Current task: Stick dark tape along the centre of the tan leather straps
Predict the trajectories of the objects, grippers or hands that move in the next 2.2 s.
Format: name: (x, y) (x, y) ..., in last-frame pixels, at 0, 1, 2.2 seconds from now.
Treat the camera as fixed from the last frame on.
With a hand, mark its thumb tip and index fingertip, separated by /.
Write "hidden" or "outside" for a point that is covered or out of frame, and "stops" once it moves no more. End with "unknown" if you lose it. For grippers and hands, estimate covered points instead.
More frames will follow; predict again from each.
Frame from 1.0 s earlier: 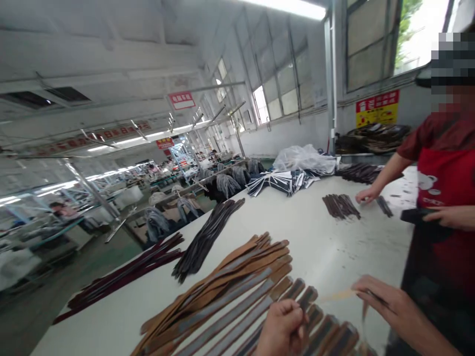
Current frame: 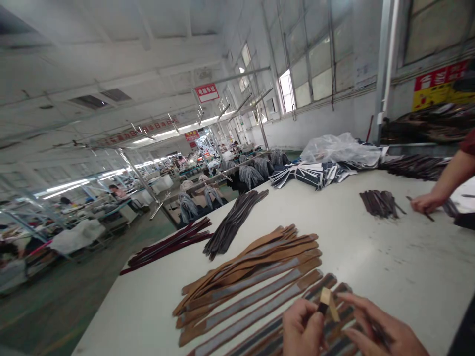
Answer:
dark tape strip with yellow backing: (325, 300) (331, 342) (277, 289)
small metal thread snips: (377, 331) (353, 339) hidden
left hand: (319, 307)/(320, 318) (330, 349)/outside (257, 300)/(256, 308)
right hand: (338, 320)/(330, 295) (338, 337)/(343, 347) (318, 262)/(320, 266)

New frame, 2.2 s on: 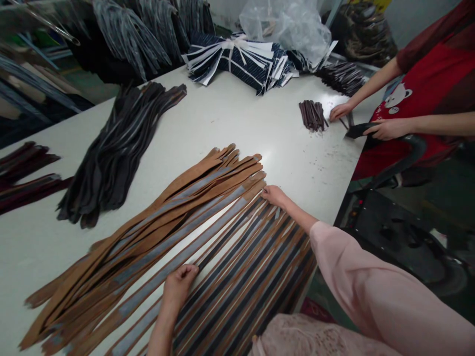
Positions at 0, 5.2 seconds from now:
dark tape strip with yellow backing: (223, 240) outside
right hand: (264, 194)/(264, 197) (176, 310)/(196, 293)

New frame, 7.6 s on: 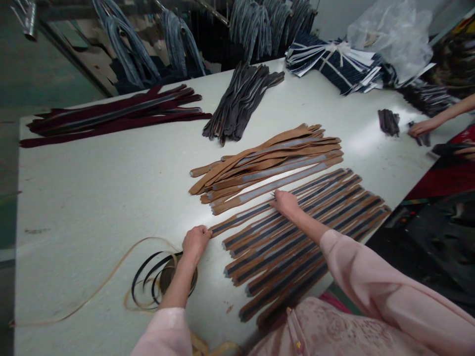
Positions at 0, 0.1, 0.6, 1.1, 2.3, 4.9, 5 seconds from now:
dark tape strip with yellow backing: (219, 227) (219, 227) (199, 240) (191, 245) (190, 245) hidden (262, 213)
small metal thread snips: (274, 195) (258, 202) (238, 212) (230, 218) (218, 237) hidden hidden
tan leather strap: (275, 202) (275, 202) (275, 202) (275, 202) (275, 202) (311, 201) (306, 197)
left hand: (211, 232)/(208, 237) (211, 232)/(208, 238) (189, 246)/(186, 251) (179, 252)/(175, 259) (177, 252)/(170, 262) unknown
right hand: (269, 203)/(275, 199) (257, 208)/(260, 204) (235, 222)/(244, 213) (230, 225)/(232, 218) (221, 244)/(221, 236) (355, 190)/(348, 186) (347, 175)/(342, 174)

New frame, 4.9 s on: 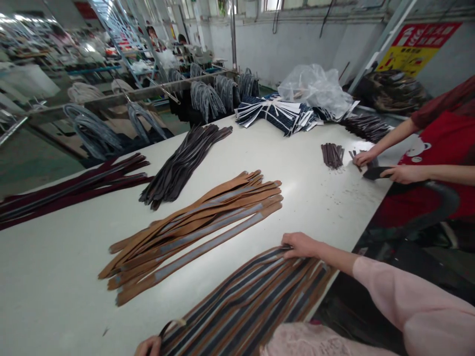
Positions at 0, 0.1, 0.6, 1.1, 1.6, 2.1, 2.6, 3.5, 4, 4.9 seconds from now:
dark tape strip with yellow backing: hidden (164, 310) (162, 275) (127, 309) (143, 299) (151, 269) (161, 272) (192, 241) (163, 257) (153, 279)
tan leather strap: (226, 283) (216, 282) stops
tan leather strap: (206, 246) (206, 246) (206, 246) (214, 261) (208, 264) stops
tan leather strap: (204, 231) (204, 231) (209, 235) (208, 249) (201, 250) stops
tan leather strap: hidden hidden hidden hidden hidden hidden hidden (204, 228) (200, 231) (201, 239)
right hand: (285, 255)/(282, 247) (276, 236)/(275, 233) (249, 230)/(245, 220) (253, 231)/(252, 226) (234, 219)/(227, 214) (231, 215)/(230, 217) (262, 206)/(264, 205) (229, 212)/(228, 212) (255, 201)/(253, 201) (259, 218)/(256, 214)

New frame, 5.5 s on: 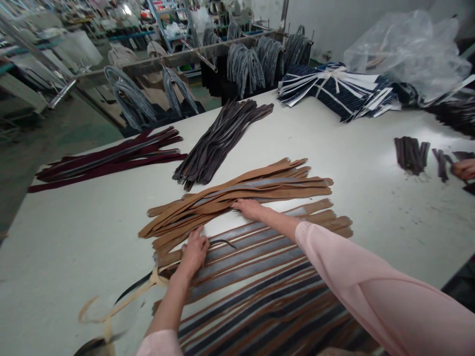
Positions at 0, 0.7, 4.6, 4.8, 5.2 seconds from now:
dark tape strip with yellow backing: (212, 243) (215, 230) hidden hidden outside
tan leather strap: (226, 208) (229, 205) hidden hidden (237, 218)
left hand: (208, 241)/(209, 247) (221, 226)/(220, 228) unknown
right hand: (243, 210)/(230, 208) (246, 202)/(242, 203) unknown

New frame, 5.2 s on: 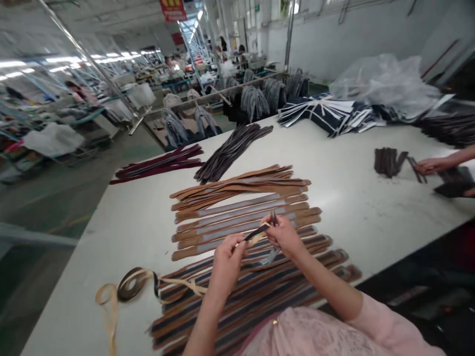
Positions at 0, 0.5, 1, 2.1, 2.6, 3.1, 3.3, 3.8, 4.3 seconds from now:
dark tape strip with yellow backing: (256, 233) (270, 232) (277, 231) (276, 228) (271, 224) (269, 228) (266, 228) (240, 236) (238, 237)
small metal thread snips: (274, 219) (277, 221) (296, 225) (332, 216) (324, 211) (324, 211) (310, 210) (297, 217) (290, 217)
left hand: (244, 243)/(248, 246) (268, 240)/(271, 237) (279, 239)/(281, 239) (251, 234)/(247, 242) (244, 230)/(240, 239) (242, 233)/(240, 240) (242, 234)/(241, 240) (206, 246)/(203, 251) (200, 246)/(196, 253)
right hand: (260, 225)/(263, 224) (270, 226)/(269, 230) (284, 233)/(282, 221) (323, 216)/(324, 221) (319, 212)/(318, 216) (319, 212)/(324, 211) (306, 212)/(307, 213) (291, 222)/(299, 222) (287, 223)/(291, 220)

